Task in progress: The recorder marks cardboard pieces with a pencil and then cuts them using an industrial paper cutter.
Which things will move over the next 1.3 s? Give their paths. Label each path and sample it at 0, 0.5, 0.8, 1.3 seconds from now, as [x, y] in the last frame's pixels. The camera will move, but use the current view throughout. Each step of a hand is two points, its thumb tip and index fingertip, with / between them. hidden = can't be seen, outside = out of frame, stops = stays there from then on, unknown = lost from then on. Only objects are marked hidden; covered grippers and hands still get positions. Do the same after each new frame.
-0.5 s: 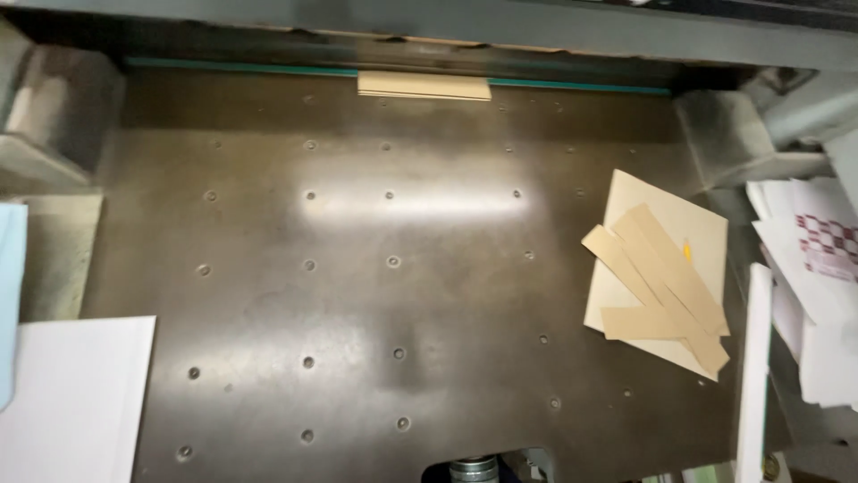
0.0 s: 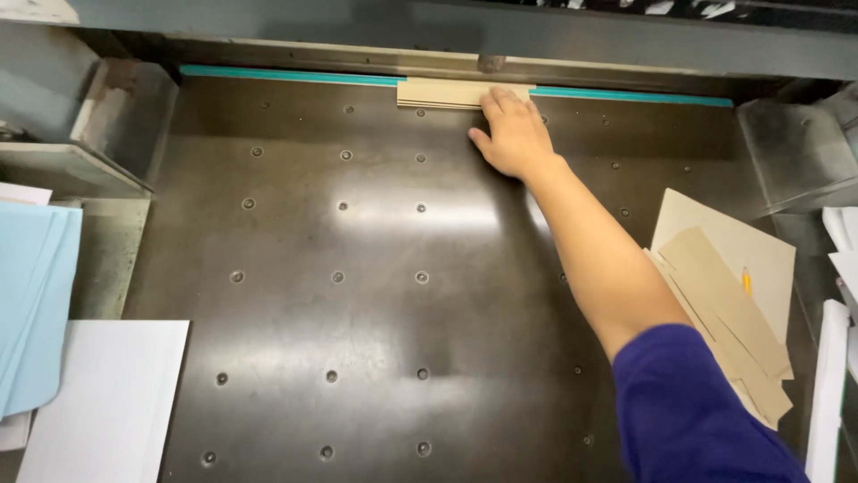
narrow stack of brown cardboard strips: [464, 95] [489, 379] outside hidden
right hand: [476, 136]/[485, 105] [513, 444]/[531, 361] outside/[574, 467] [711, 435]/[744, 418]

